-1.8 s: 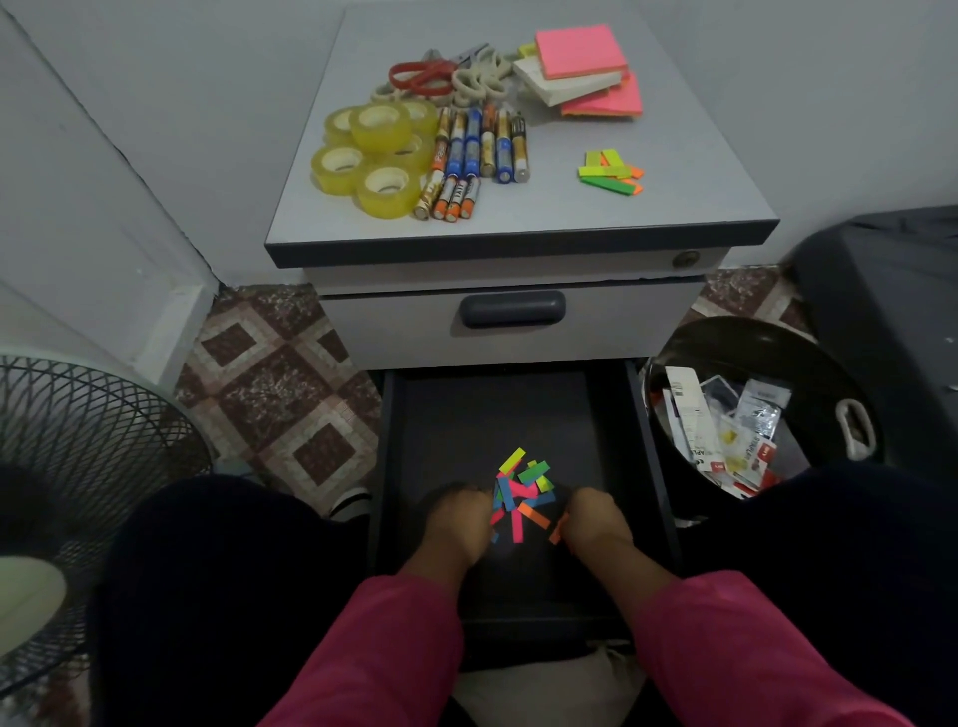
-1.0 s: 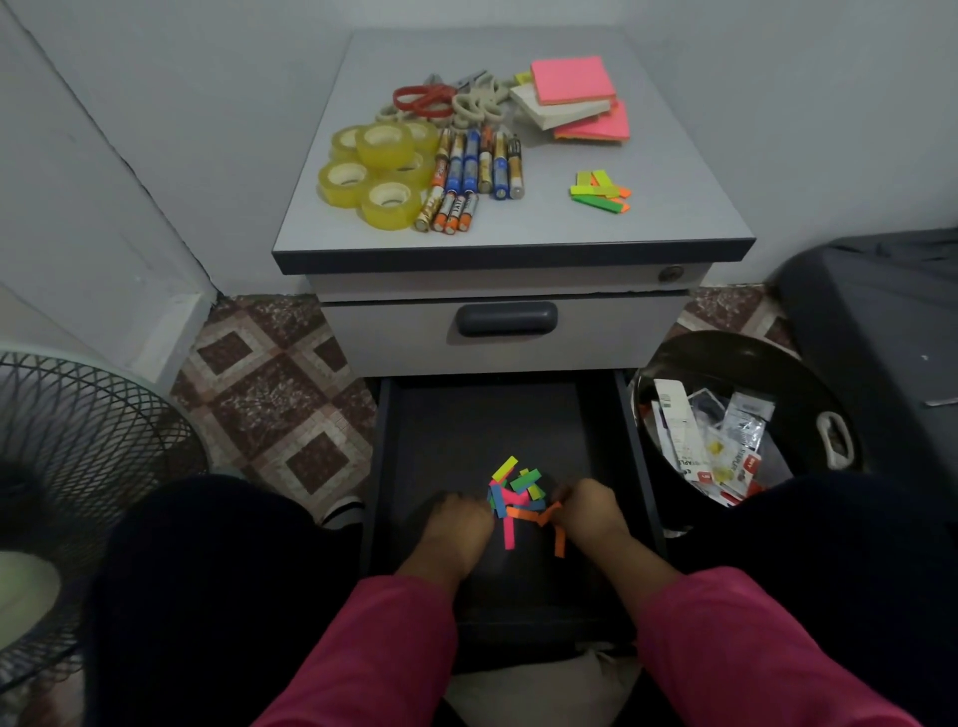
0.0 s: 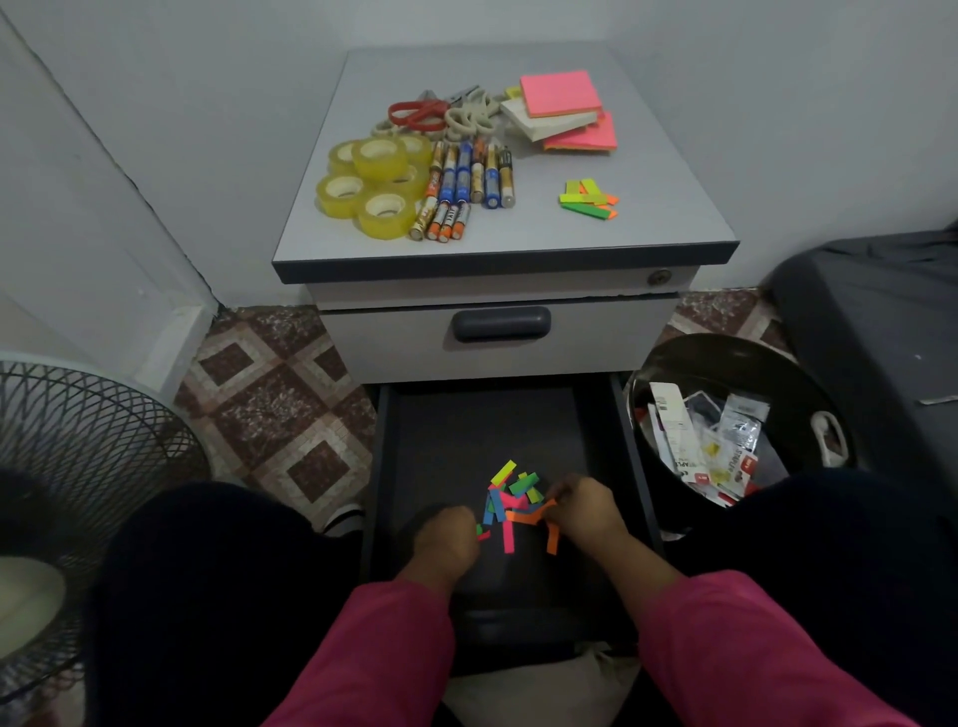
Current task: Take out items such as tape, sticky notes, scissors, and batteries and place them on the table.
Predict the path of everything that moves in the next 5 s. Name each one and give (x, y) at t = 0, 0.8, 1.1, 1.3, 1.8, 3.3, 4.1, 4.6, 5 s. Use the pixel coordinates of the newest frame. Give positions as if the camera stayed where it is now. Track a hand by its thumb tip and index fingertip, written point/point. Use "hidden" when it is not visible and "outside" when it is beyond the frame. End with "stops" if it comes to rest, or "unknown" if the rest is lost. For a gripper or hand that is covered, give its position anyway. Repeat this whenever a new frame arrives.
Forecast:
pink and blue sticky flags: (482, 532) (554, 268) (570, 182) (583, 197) (577, 211) stops
orange sticky flags: (548, 514) (594, 271) (611, 185) (605, 188) (597, 211) stops
left hand: (475, 537)/(468, 528) (557, 262)/(564, 259) (565, 172)/(570, 174) (570, 158)/(566, 178) (557, 152)/(556, 193) (507, 512)/(499, 488) (478, 493)/(482, 497) stops
right hand: (546, 509)/(547, 496) (612, 252)/(624, 245) (641, 159)/(637, 147) (631, 167)/(623, 150) (623, 167)/(620, 163) (531, 497)/(529, 477) (535, 494)/(536, 482) (539, 495)/(539, 488) (540, 493)/(539, 490)

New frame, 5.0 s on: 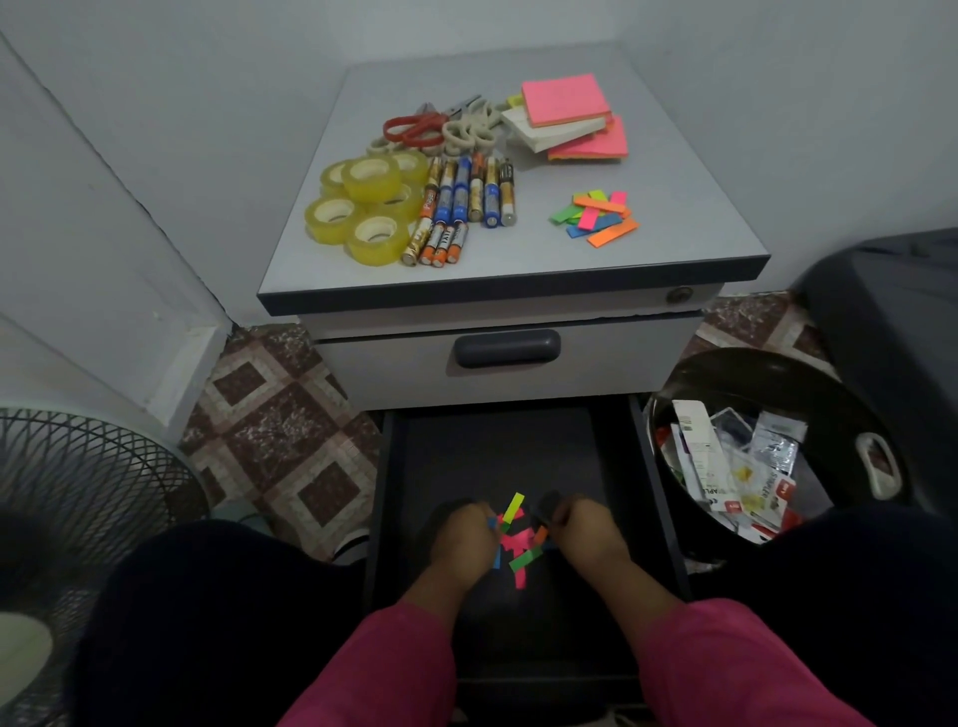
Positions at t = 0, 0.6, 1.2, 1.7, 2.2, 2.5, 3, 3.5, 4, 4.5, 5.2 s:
blue and pink sticky flags: (495, 523) (506, 474) (542, 218) (566, 199) stops
blue, green and yellow sticky flags: (545, 520) (546, 468) (636, 204) (603, 217) stops
left hand: (493, 523)/(496, 522) (502, 480)/(506, 478) (530, 203)/(546, 199) (555, 182)/(556, 153) (566, 211)/(581, 185) (580, 219)/(595, 202) (493, 467)/(495, 451) (515, 560)/(501, 501) (505, 551)/(495, 517) (490, 540)/(482, 512) (489, 537)/(485, 536)
right hand: (555, 524)/(554, 520) (553, 477)/(547, 479) (653, 207)/(641, 198) (643, 178)/(626, 150) (602, 212)/(605, 166) (631, 189)/(615, 178) (557, 466)/(546, 442) (537, 543)/(506, 500) (541, 531)/(534, 507) (546, 529)/(544, 524) (549, 527)/(547, 522)

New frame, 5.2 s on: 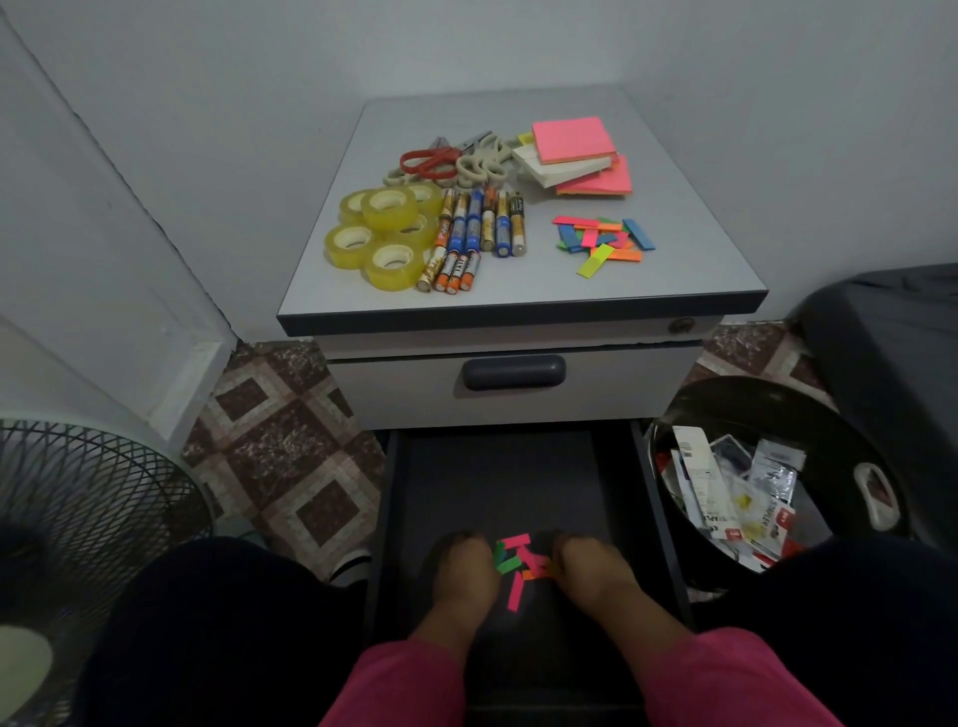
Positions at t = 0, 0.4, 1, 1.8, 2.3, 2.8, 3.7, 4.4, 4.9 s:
green sticky flags: (504, 559) (506, 552) (509, 535) (512, 549) (512, 556) (523, 450) (585, 235) stops
pink, orange and yellow sticky flags: (537, 567) (534, 555) (541, 543) (537, 546) (546, 542) (541, 435) (604, 238) (615, 236) (615, 236)
left hand: (490, 560)/(486, 559) (496, 544)/(487, 549) (495, 550)/(506, 546) (491, 552)/(504, 551) (505, 555)/(495, 558) (516, 475)/(523, 463) (567, 209)/(563, 231) (503, 472)/(511, 469) (516, 562)/(508, 531)
right hand: (551, 551)/(549, 546) (547, 556)/(548, 553) (555, 550)/(550, 548) (546, 547)/(552, 526) (542, 535)/(545, 530) (545, 444)/(540, 450) (635, 211)/(622, 224) (564, 466)/(558, 470) (539, 545)/(539, 525)

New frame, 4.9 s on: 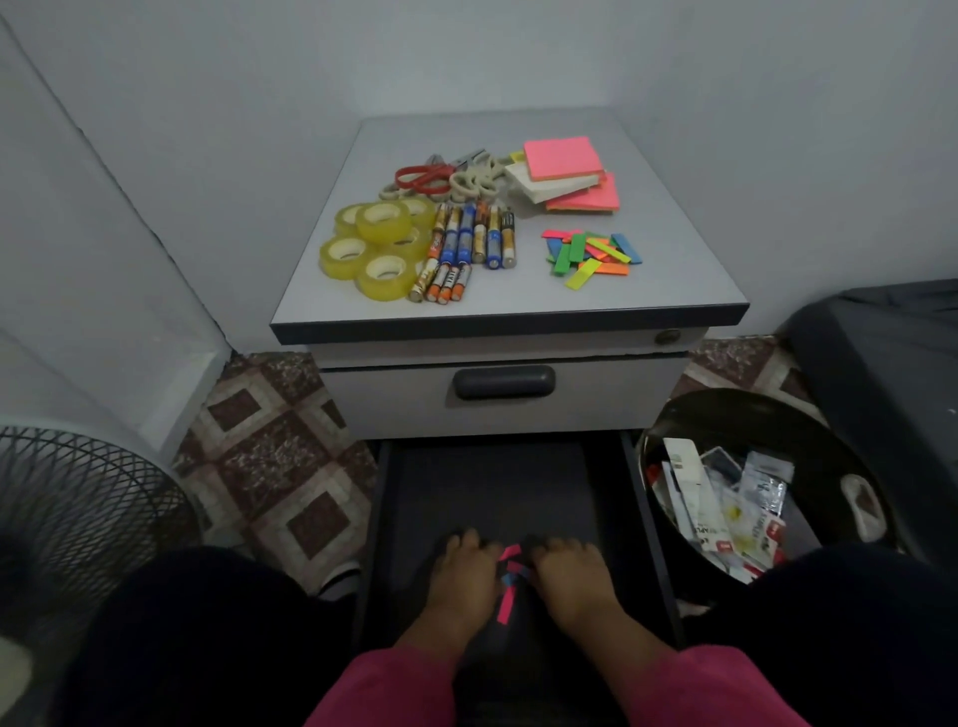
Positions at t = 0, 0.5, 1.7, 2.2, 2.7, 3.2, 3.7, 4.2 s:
small bunch of pink and blue sticky flags: (507, 582) (508, 579) (512, 588) (507, 597) (515, 588) (516, 480) (559, 235) hidden
pair of pink and blue sticky flags: (522, 570) (522, 567) (538, 549) (536, 548) (536, 549) (543, 452) (614, 232) (605, 240)
left hand: (506, 573)/(498, 542) (507, 564)/(489, 556) (503, 574)/(498, 582) (500, 594)/(493, 606) (511, 590)/(499, 601) (512, 479)/(519, 483) (548, 226)/(557, 233) (549, 207)/(563, 220)
right hand: (530, 557)/(530, 536) (539, 562)/(540, 545) (544, 545)/(545, 542) (542, 551)/(543, 559) (543, 550)/(542, 553) (549, 463)/(544, 461) (624, 239)/(613, 252) (632, 213)/(608, 208)

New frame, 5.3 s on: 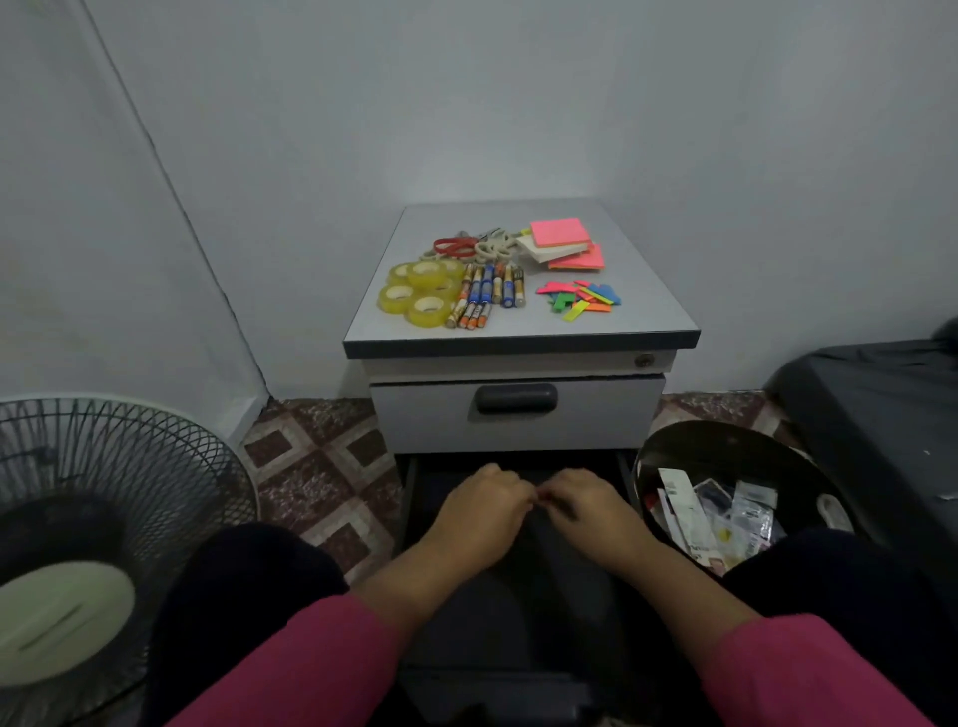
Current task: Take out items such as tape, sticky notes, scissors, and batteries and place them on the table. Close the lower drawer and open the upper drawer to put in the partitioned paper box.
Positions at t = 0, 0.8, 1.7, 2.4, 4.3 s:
gray drawer with black interior: (521, 570) (519, 579) (520, 541) (520, 513) (519, 485)
left hand: (531, 499)/(527, 503) (472, 711)/(515, 664) (483, 575)/(504, 564) (483, 522)/(482, 530) (477, 492)/(485, 485)
right hand: (544, 504)/(530, 493) (579, 711)/(532, 671) (572, 570)/(537, 553) (595, 515)/(587, 522) (672, 492)/(649, 504)

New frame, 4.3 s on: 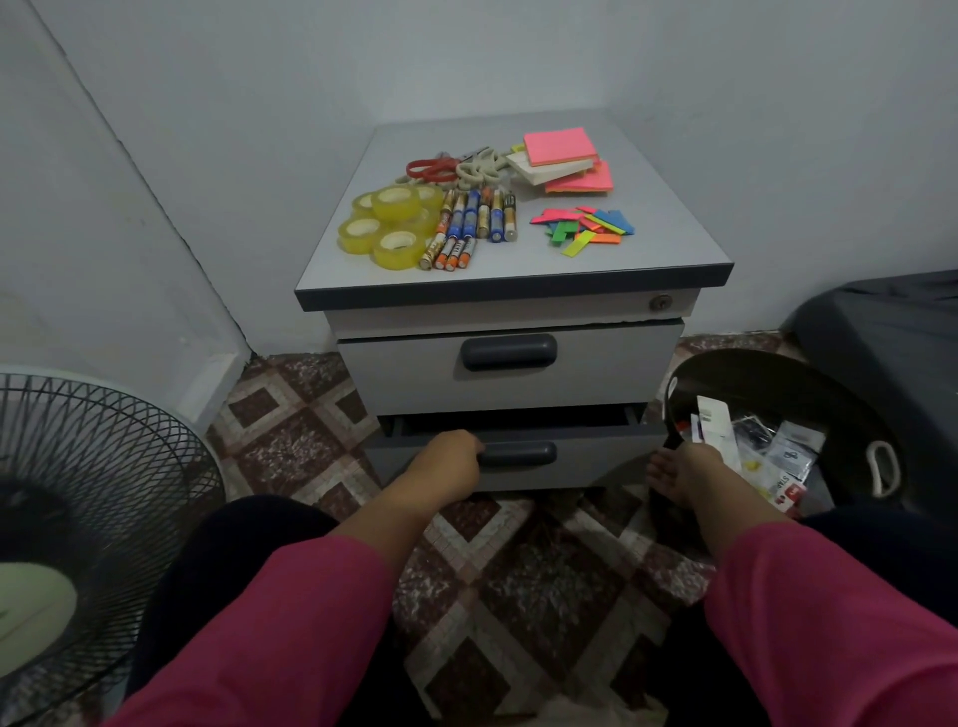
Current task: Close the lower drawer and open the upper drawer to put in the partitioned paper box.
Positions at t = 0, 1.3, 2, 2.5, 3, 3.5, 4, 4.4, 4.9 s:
gray drawer with dark handle: (509, 366) (510, 365) (511, 373) (511, 383) (514, 390) (515, 405) (520, 454) (523, 454) (523, 474)
partitioned cardboard box: hidden hidden hidden hidden (500, 353) (500, 353) (504, 406) (507, 406) (506, 429)
left hand: (467, 456)/(477, 447) (497, 394)/(504, 366) (493, 417)/(508, 373) (493, 394)/(507, 394) (452, 339)/(459, 344) (455, 362)/(463, 374) (451, 378)/(455, 364) (471, 400)/(458, 362) (474, 424)/(458, 394)
right hand: (685, 449)/(657, 461) (605, 437)/(601, 423) (605, 436)/(596, 417) (566, 359)/(559, 343) (555, 345)/(562, 354) (541, 364)/(557, 386) (533, 385)/(542, 356) (532, 416)/(537, 368) (523, 430)/(539, 405)

